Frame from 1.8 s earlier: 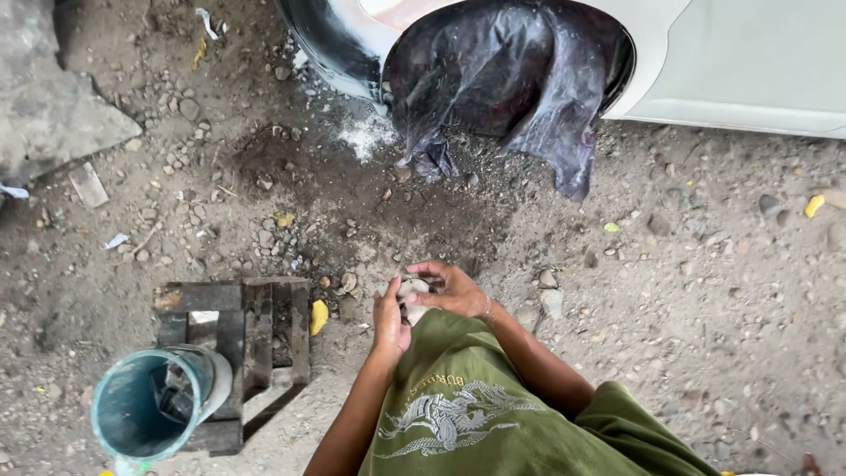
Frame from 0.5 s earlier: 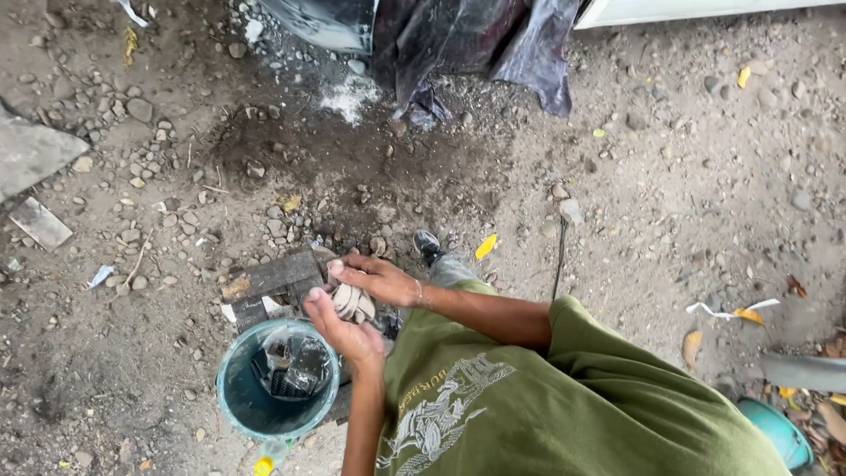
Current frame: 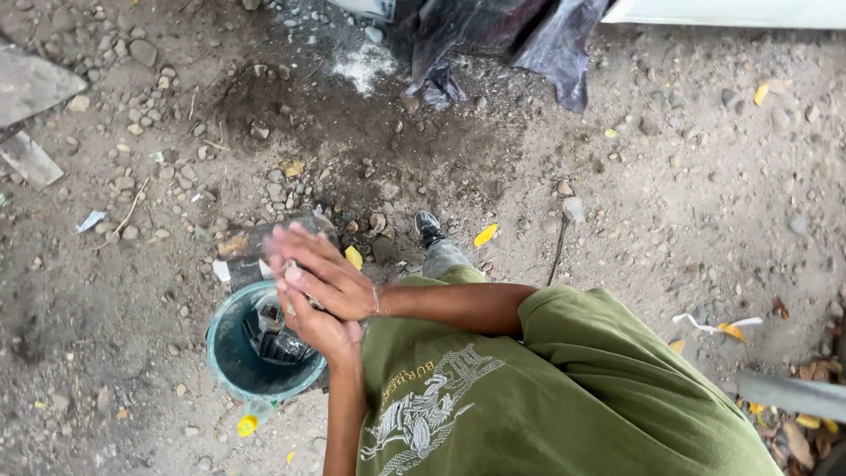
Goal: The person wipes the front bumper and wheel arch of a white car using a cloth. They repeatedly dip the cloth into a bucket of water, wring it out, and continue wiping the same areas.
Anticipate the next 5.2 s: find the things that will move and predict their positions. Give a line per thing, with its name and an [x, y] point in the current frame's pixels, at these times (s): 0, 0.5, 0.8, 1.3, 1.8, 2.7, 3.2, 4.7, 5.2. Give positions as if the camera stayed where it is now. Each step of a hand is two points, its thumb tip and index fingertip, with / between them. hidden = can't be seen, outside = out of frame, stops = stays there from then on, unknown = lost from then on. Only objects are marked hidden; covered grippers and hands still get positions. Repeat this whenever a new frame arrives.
beige cloth: [296, 278] [237, 434] [274, 471] [292, 435] outside [326, 307] [318, 318] [326, 276] [319, 263]
teal plastic bucket: [267, 344] [267, 344] [267, 344] [262, 348] [262, 346] [345, 268] [328, 276] [341, 248] [352, 237]
green bottle with yellow cap: [256, 415] [256, 415] [256, 415] [256, 415] [225, 437] [306, 275] [296, 285] [318, 225] [334, 208]
left hand: [283, 287]/[281, 260] [195, 433]/[215, 431] [236, 470]/[233, 466] [268, 412]/[219, 449] [221, 447]/[191, 461] [314, 275]/[293, 266] [308, 284]/[281, 277] [311, 271]/[300, 269] [302, 257]/[297, 262]
right hand: [293, 275]/[273, 254] [302, 266]/[295, 251] [308, 300]/[318, 288] [264, 317]/[259, 307] [246, 330]/[243, 326] [303, 293]/[304, 276] [295, 304]/[295, 283] [314, 261]/[317, 247] [335, 268]/[337, 229]

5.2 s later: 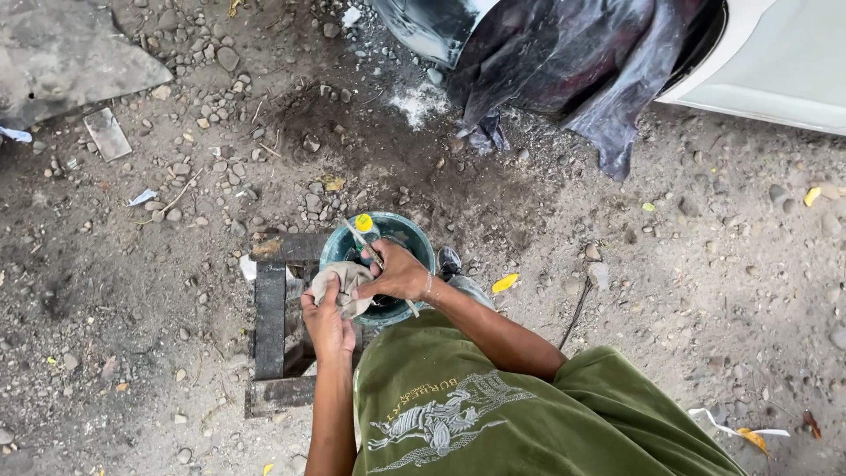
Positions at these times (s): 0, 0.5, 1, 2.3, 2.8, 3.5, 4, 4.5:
beige cloth: [344, 287] [339, 278] [352, 271] [370, 274] [358, 273] [378, 259] [399, 216] [393, 123]
teal plastic bucket: [379, 268] [389, 263] [393, 259] [383, 261] [379, 261] [360, 266] [368, 219] [366, 130]
green bottle with yellow cap: [369, 238] [381, 230] [384, 228] [366, 230] [363, 232] [350, 238] [356, 195] [353, 111]
left hand: [330, 278]/[323, 281] [327, 270]/[320, 275] [343, 263]/[338, 262] [367, 270]/[357, 265] [343, 276]/[334, 282] [313, 329]/[305, 337] [348, 333]/[305, 327] [345, 330]/[319, 330]
right hand: [358, 296]/[367, 258] [361, 281]/[374, 251] [366, 288]/[376, 254] [364, 286]/[372, 251] [361, 299]/[370, 254] [368, 270]/[370, 242] [387, 230]/[389, 205] [386, 136]/[384, 120]

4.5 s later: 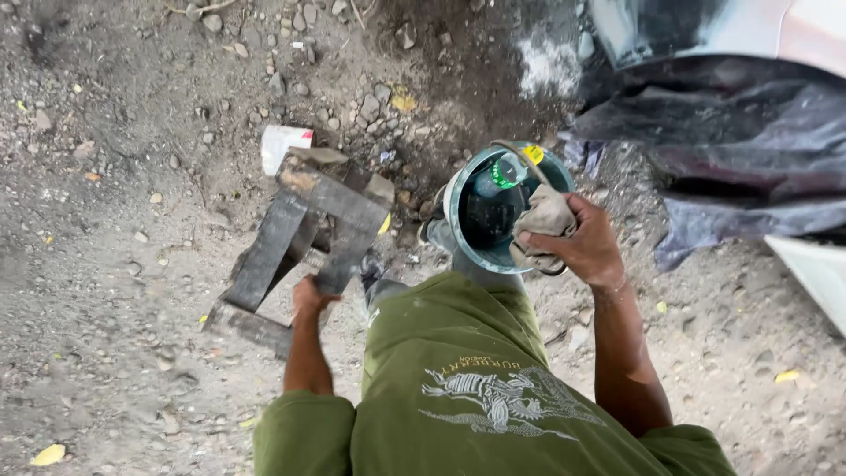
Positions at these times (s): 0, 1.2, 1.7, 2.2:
beige cloth: [543, 227] outside hidden hidden
teal plastic bucket: [508, 208] outside hidden hidden
green bottle with yellow cap: [509, 171] outside hidden hidden
dark wooden slatted stool: [304, 254] outside hidden hidden
left hand: [341, 299]/[316, 279] outside unknown
right hand: [526, 238]/[536, 211] outside unknown

